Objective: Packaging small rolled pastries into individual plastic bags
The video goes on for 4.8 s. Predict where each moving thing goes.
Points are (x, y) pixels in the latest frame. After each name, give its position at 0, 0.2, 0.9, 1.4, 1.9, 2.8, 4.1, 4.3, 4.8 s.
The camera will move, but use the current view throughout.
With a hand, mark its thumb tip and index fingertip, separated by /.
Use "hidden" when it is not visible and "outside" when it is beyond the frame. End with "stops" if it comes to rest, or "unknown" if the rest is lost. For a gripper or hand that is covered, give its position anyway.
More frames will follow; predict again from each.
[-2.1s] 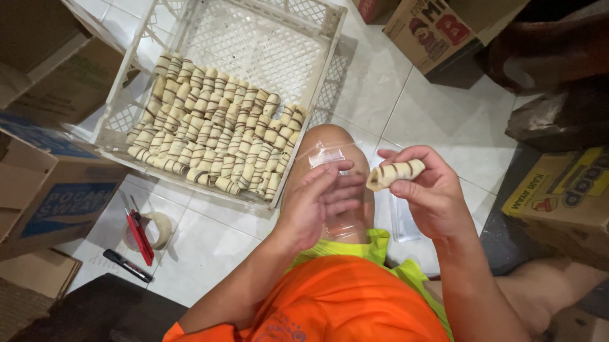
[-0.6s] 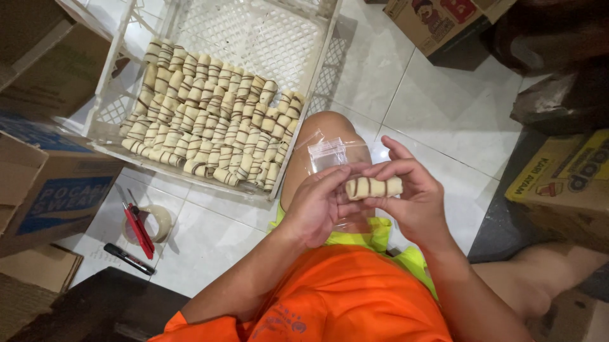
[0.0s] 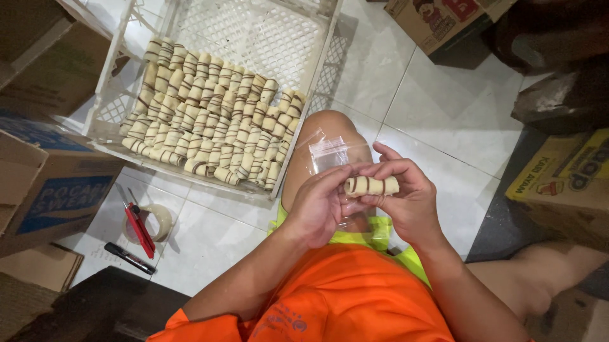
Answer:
striped rolled pastry: (371, 186) (370, 186) (356, 186) (355, 186) (360, 184) (350, 193) (303, 43) (301, 34) (301, 34)
small clear plastic bag: (357, 190) (359, 191) (355, 195) (355, 194) (358, 193) (353, 190) (303, 43) (301, 34) (301, 34)
left hand: (349, 166)/(367, 163) (347, 165)/(365, 163) (367, 186)/(368, 165) (366, 185)/(367, 168) (372, 195)/(366, 173) (358, 181)/(359, 167) (251, 63)/(310, 75) (284, 102)/(304, 110) (341, 199)/(318, 168)
right hand: (357, 198)/(377, 180) (355, 198)/(375, 180) (369, 211)/(375, 207) (373, 197)/(381, 196) (368, 191)/(385, 154) (359, 196)/(361, 194) (361, 169)/(371, 156) (342, 196)/(363, 181) (357, 192)/(368, 183)

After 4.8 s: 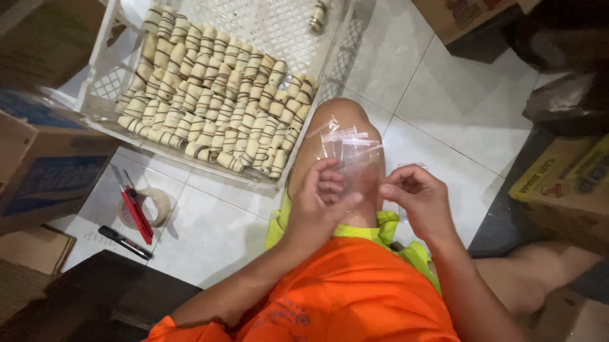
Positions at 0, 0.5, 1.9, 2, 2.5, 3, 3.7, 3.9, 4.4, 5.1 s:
striped rolled pastry: hidden hidden (415, 154) (420, 163) (429, 185) (396, 196) (394, 198) (391, 197) (385, 196) (377, 192)
small clear plastic bag: (360, 178) (247, 142) (367, 182) (372, 185) (393, 186) (404, 200) (405, 208) (403, 205) (394, 198) (383, 193)
left hand: (359, 196)/(334, 161) (220, 122)/(222, 114) (367, 152)/(368, 133) (379, 158)/(381, 138) (400, 171)/(411, 168) (401, 182)/(412, 184) (424, 197)/(421, 185) (421, 199)/(418, 187) (409, 192)/(411, 183) (403, 188)/(398, 176)
right hand: (371, 188)/(383, 179) (300, 77)/(296, 61) (453, 161)/(423, 132) (463, 172)/(430, 140) (453, 203)/(466, 173) (422, 210)/(436, 200) (418, 229)/(434, 218) (427, 218)/(440, 219) (420, 200)/(436, 186) (407, 187)/(415, 176)

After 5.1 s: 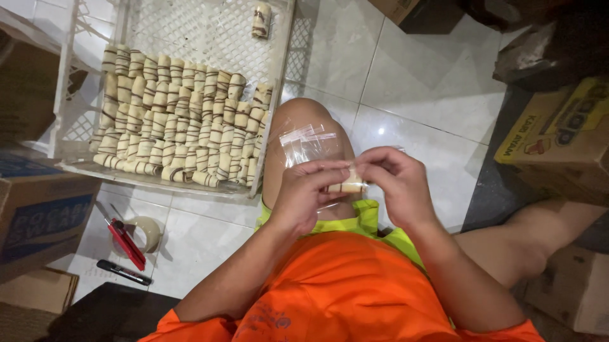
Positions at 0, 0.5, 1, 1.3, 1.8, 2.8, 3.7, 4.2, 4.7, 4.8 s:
striped rolled pastry: (347, 181) (344, 175) (340, 170) (328, 160) (278, 79) outside stops
small clear plastic bag: (347, 181) (344, 175) (340, 170) (328, 160) (278, 79) outside stops
bunch of clear plastic bags: (308, 148) (308, 148) (308, 148) (308, 148) (308, 148) (316, 167) (371, 173) (392, 190) (380, 170) (375, 169)
left hand: (351, 172)/(349, 161) (339, 161)/(339, 153) (336, 185)/(330, 154) (319, 164)/(315, 152) (244, 122)/(272, 142) (299, 166)/(296, 160) (363, 191)/(368, 170) (384, 209)/(395, 182) (387, 173)/(384, 154) (379, 177)/(376, 154)
right hand: (358, 170)/(365, 158) (338, 178)/(343, 169) (330, 173)/(344, 94) (316, 161)/(318, 92) (262, 81)/(273, 59) (328, 171)/(336, 154) (378, 178)/(382, 170) (467, 161)/(458, 159) (409, 185)/(407, 178) (405, 185)/(403, 177)

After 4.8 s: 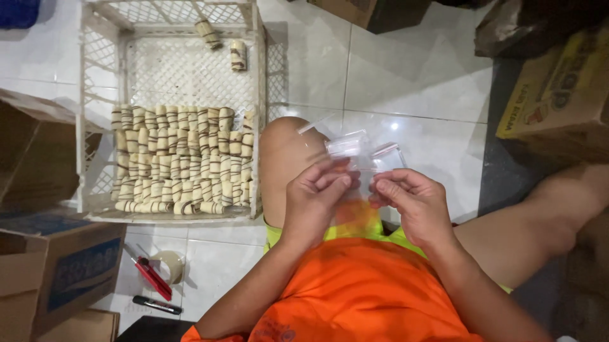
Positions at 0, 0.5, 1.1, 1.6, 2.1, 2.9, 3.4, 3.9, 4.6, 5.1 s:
bunch of clear plastic bags: (350, 171) (340, 179) (332, 180) (334, 180) (333, 184) (342, 180) (350, 175) (352, 174) (349, 181) (357, 173)
left hand: (350, 179)/(345, 158) (330, 173)/(334, 163) (315, 164)/(322, 160) (342, 187)/(336, 171) (348, 195)/(348, 182) (355, 198)/(356, 179) (356, 201)/(358, 181) (355, 207)/(358, 176) (355, 213)/(361, 174) (348, 206)/(354, 164)
right hand: (379, 182)/(377, 174) (371, 178)/(371, 171) (370, 178)/(368, 171) (363, 179)/(371, 161) (348, 183)/(347, 184) (357, 178)/(353, 174) (369, 178)/(366, 175) (422, 138)/(422, 142) (364, 175)/(366, 172) (513, 101)/(508, 109)

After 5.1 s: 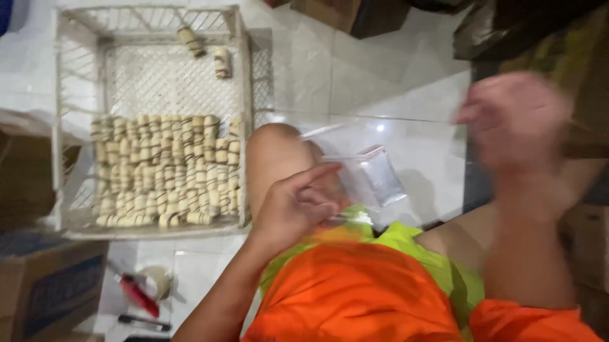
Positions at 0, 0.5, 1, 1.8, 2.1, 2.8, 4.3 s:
striped rolled pastry: (234, 126) (234, 126) (234, 126) (234, 126) (234, 126) hidden (300, 161)
small clear plastic bag: hidden hidden hidden hidden hidden (180, 193) (272, 183)
bunch of clear plastic bags: (343, 176) (282, 183) (280, 170) (303, 185) (292, 181) (281, 162) (281, 162)
left hand: (336, 210)/(340, 167) (299, 199)/(289, 169) (280, 184)/(267, 166) (283, 188)/(270, 161) (278, 191)/(221, 152) (154, 190)/(160, 185) (258, 164)/(275, 150)
right hand: (489, 100)/(485, 107) (608, 90)/outside (476, 101)/(485, 90) (349, 172)/(354, 166) (336, 161)/(340, 160) (221, 119)/(217, 114) (291, 178)/(303, 146)

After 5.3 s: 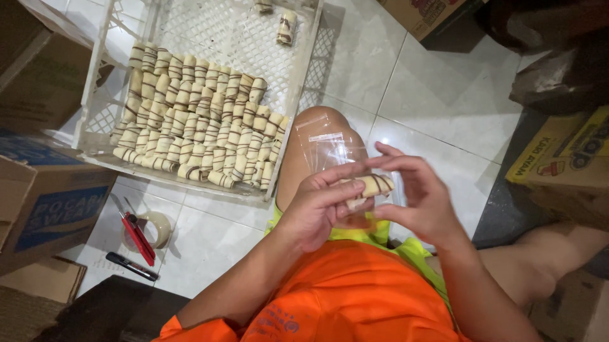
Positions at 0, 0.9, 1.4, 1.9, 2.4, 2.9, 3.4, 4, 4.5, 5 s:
striped rolled pastry: (369, 187) (355, 191) (356, 193) (344, 193) (356, 188) (343, 168) (289, 63) (269, 29) stops
small clear plastic bag: (354, 193) (354, 197) (354, 195) (348, 191) (356, 189) (343, 169) (291, 62) (269, 29) stops
small clear plastic bag: hidden hidden hidden hidden hidden hidden (329, 171) (329, 171) (239, 155) (220, 143)
left hand: (364, 186)/(368, 167) (375, 196)/(370, 176) (370, 189)/(364, 174) (354, 178)/(354, 165) (358, 177)/(355, 165) (355, 177)/(346, 152) (278, 61)/(282, 66) (318, 182)/(310, 150) (239, 149)/(240, 143) (215, 140)/(217, 135)
right hand: (366, 213)/(386, 170) (375, 193)/(393, 179) (368, 187)/(366, 175) (356, 196)/(353, 194) (362, 189)/(364, 174) (348, 176)/(356, 109) (360, 134)/(369, 114) (356, 187)/(371, 160) (269, 92)/(258, 72) (259, 89)/(252, 89)

